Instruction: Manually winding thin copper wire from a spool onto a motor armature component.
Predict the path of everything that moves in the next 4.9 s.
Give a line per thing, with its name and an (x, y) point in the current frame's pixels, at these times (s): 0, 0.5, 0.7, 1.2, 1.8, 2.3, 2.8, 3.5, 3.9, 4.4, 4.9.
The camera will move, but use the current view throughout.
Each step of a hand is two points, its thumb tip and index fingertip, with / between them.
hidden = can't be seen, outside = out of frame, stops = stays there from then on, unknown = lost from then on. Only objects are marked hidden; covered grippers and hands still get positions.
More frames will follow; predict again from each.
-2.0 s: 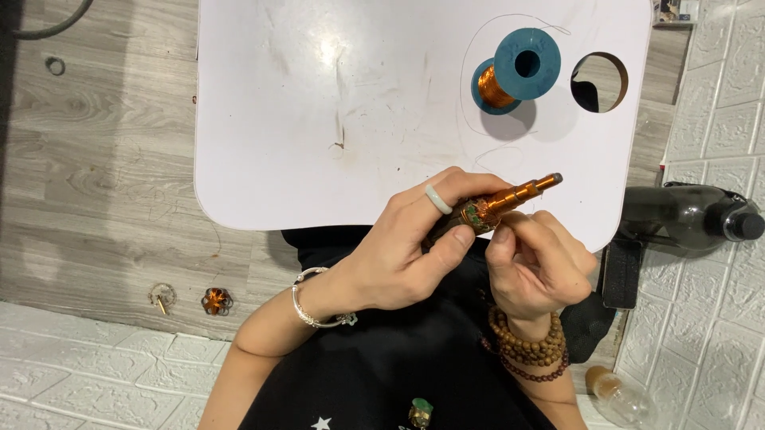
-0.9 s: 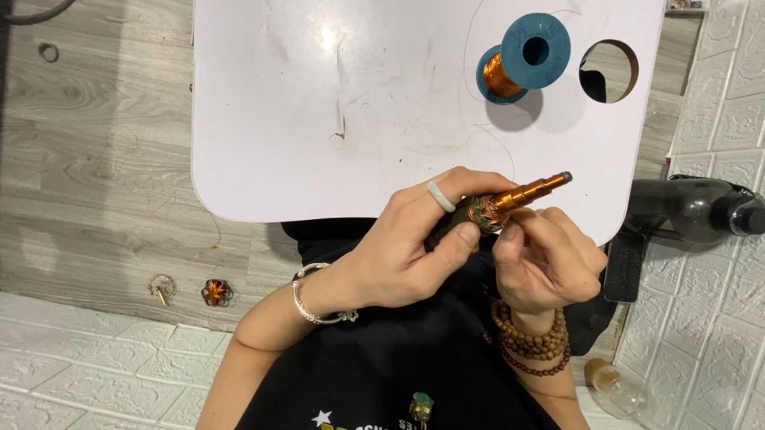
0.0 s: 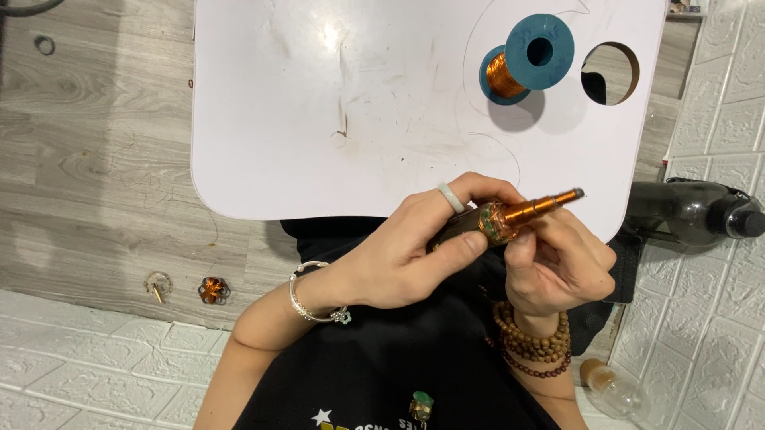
motor armature with copper-wrapped shaft: (496, 221) (491, 208) (492, 209) (480, 229) (419, 159) (445, 234) (442, 234) (428, 179) (443, 196) (457, 204) (444, 208)
loose strand of thin copper wire: (512, 155) (511, 153) (513, 154) (528, 164) (508, 246) (525, 161) (506, 220) (486, 227) (478, 204) (473, 206) (454, 210)
left hand: (481, 241)/(517, 202) (467, 214)/(512, 178) (466, 215)/(512, 183) (473, 251)/(488, 214) (412, 173)/(423, 139) (437, 256)/(465, 209) (437, 252)/(443, 202) (418, 202)/(432, 156) (437, 221)/(449, 181) (448, 234)/(454, 181) (441, 230)/(452, 188)
right hand: (519, 227)/(522, 208) (515, 222)/(515, 215) (516, 223)/(514, 215) (540, 167)/(533, 163) (519, 272)/(515, 263) (583, 340)/(540, 201) (510, 237)/(502, 226) (500, 246)/(490, 237) (471, 218)/(474, 180) (480, 202)/(467, 195) (454, 208)/(448, 213)

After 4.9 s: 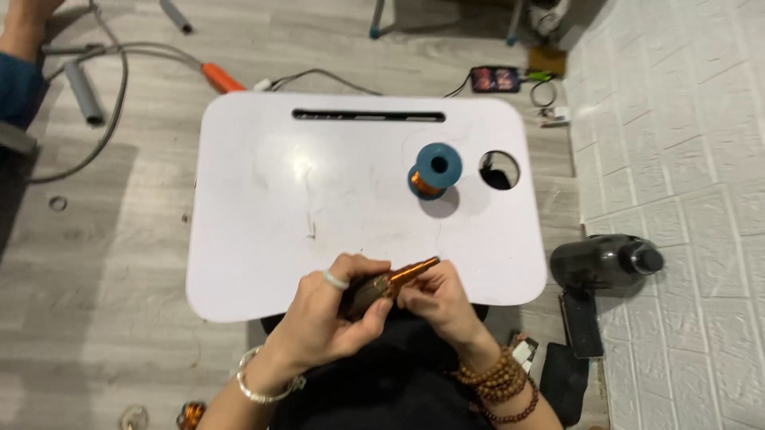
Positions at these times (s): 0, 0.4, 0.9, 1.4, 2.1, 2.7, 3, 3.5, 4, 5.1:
motor armature with copper-wrapped shaft: (382, 287) (394, 309) (381, 306) (368, 310) (324, 288) (330, 213) (396, 254) (393, 254) (383, 227) (392, 264)
loose strand of thin copper wire: (400, 296) (407, 284) (414, 271) (429, 260) (431, 258) (425, 257) (422, 256) (413, 254) (396, 248) (443, 218)
left hand: (384, 304)/(385, 271) (397, 330)/(392, 295) (383, 325)/(378, 286) (374, 332)/(359, 293) (341, 303)/(320, 269) (343, 234)/(328, 192) (398, 281)/(395, 236) (393, 283)/(397, 248) (381, 242)/(384, 216) (395, 284)/(395, 253)
right hand: (399, 294)/(397, 301) (403, 288)/(406, 296) (410, 278)/(411, 285) (427, 271)/(419, 275) (432, 258)/(428, 268) (489, 268)/(486, 223) (485, 253)/(483, 231) (412, 278)/(399, 238) (399, 258)/(395, 249) (418, 258)/(416, 260)

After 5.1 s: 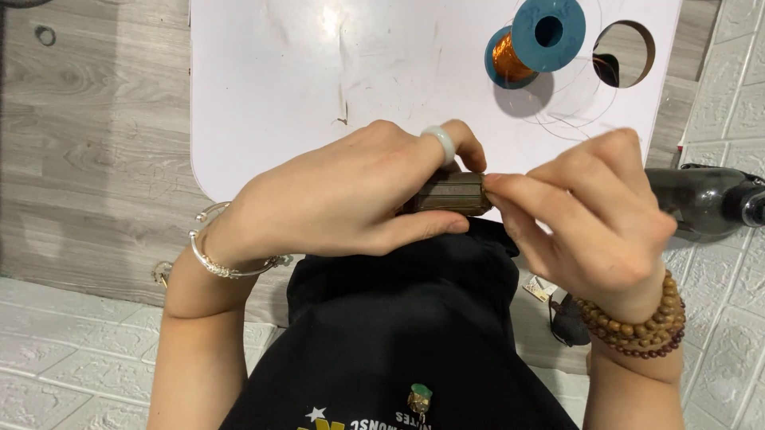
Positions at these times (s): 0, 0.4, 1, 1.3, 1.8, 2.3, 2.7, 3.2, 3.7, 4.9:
motor armature with copper-wrapped shaft: (464, 193) (472, 223) (484, 217) (473, 171) (462, 166) (458, 161) (448, 155) (436, 153) (434, 141) (457, 201)
loose strand of thin copper wire: (556, 123) (505, 144) (488, 178) (487, 188) (528, 169) (539, 171) (527, 180) (562, 186) (569, 184) (557, 168)
left hand: (463, 225)/(472, 176) (450, 252)/(456, 197) (455, 236)/(472, 190) (452, 178)/(468, 147) (442, 187)/(467, 158) (449, 194)/(465, 153) (439, 174)/(465, 138) (440, 181)/(451, 146) (441, 170)/(452, 107) (444, 223)/(462, 179)
right hand: (496, 179)/(495, 184) (492, 204)/(495, 193) (495, 199)/(492, 195) (489, 193)/(490, 186) (474, 201)/(474, 194) (480, 204)/(474, 198) (473, 210)/(469, 207) (464, 221)/(463, 216) (469, 223)/(467, 221) (483, 203)/(482, 210)

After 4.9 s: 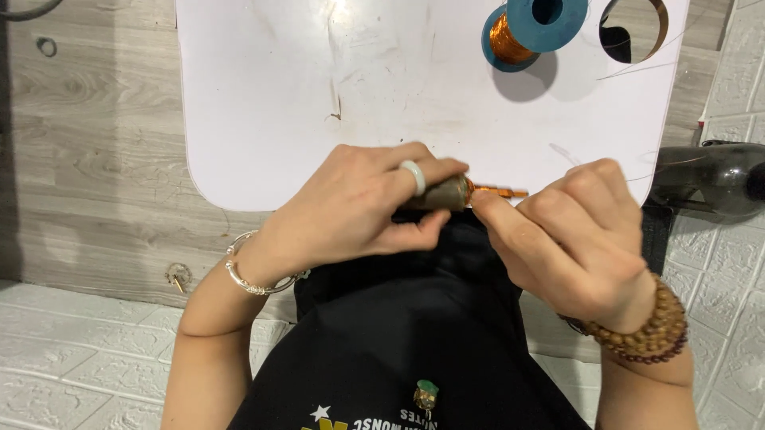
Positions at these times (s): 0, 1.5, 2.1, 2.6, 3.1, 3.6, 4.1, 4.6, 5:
motor armature with copper-wrapped shaft: (454, 192) (459, 167) (455, 174) (448, 211) (461, 240) (451, 251) (452, 257) (449, 237) (456, 212)
loose strand of thin copper wire: (562, 153) (465, 199) (474, 184) (475, 160) (466, 173) (490, 199) (483, 179) (495, 175) (478, 166)
left hand: (441, 215)/(458, 169) (450, 200)/(447, 147) (448, 209)/(445, 160) (446, 237)/(454, 189) (453, 252)/(466, 224) (442, 280)/(445, 239) (447, 277)/(455, 236) (441, 258)/(446, 219) (453, 222)/(441, 207)
right hand: (482, 192)/(481, 200) (470, 198)/(471, 198) (480, 181)/(471, 191) (473, 192)/(473, 191) (477, 216)/(469, 209) (498, 231)/(491, 206) (477, 248)/(477, 236) (483, 264)/(486, 254) (477, 261)/(479, 250)

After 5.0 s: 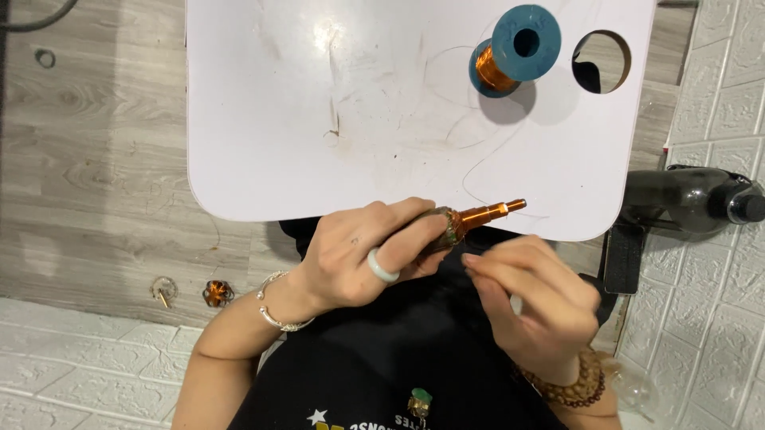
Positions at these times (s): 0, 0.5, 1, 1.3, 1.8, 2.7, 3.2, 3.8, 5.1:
motor armature with copper-wrapped shaft: (449, 226) (436, 235) (438, 226) (433, 219) (435, 222) (458, 260) (461, 318) (440, 306) (455, 271)
loose strand of thin copper wire: (469, 185) (469, 177) (480, 173) (460, 171) (469, 181) (486, 209) (478, 230) (468, 176) (467, 181)
left hand: (447, 236)/(436, 220) (438, 258)/(427, 226) (430, 234)/(433, 222) (425, 227)/(431, 214) (435, 228)/(434, 216) (443, 268)/(458, 254) (444, 319)/(449, 309) (418, 336)/(435, 291) (432, 298)/(452, 259)
right hand: (468, 273)/(470, 263) (471, 235)/(475, 234) (470, 247)/(470, 226) (449, 237)/(449, 220) (478, 226)/(469, 215) (480, 223)/(472, 217) (487, 233)/(482, 228) (472, 182)/(470, 180) (477, 181)/(471, 187)

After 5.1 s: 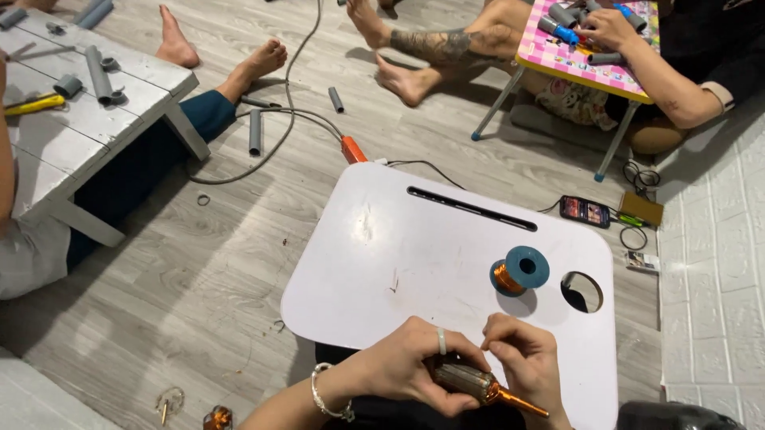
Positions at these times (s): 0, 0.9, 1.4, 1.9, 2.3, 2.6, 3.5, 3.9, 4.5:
motor armature with copper-wrapped shaft: (482, 385) (465, 332) (459, 340) (445, 317) (440, 310) (440, 312) (411, 289) (405, 287) (400, 281)
loose strand of thin copper wire: (484, 346) (501, 349) (491, 350) (489, 321) (487, 293) (487, 296) (472, 294) (487, 320) (468, 291)
left hand: (464, 408)/(480, 374) (459, 354)/(467, 323) (455, 362)/(464, 331) (444, 340)/(451, 306) (445, 327)/(438, 297) (443, 327)/(438, 300) (412, 302)/(410, 277) (406, 297)/(404, 273) (402, 293)/(399, 269)
right hand: (491, 347)/(486, 351) (516, 356)/(508, 360) (536, 344)/(512, 354) (510, 332)/(495, 333) (537, 329)/(554, 289) (540, 345)/(539, 319) (508, 307)/(502, 286) (541, 322)/(532, 313) (518, 242)/(507, 245)

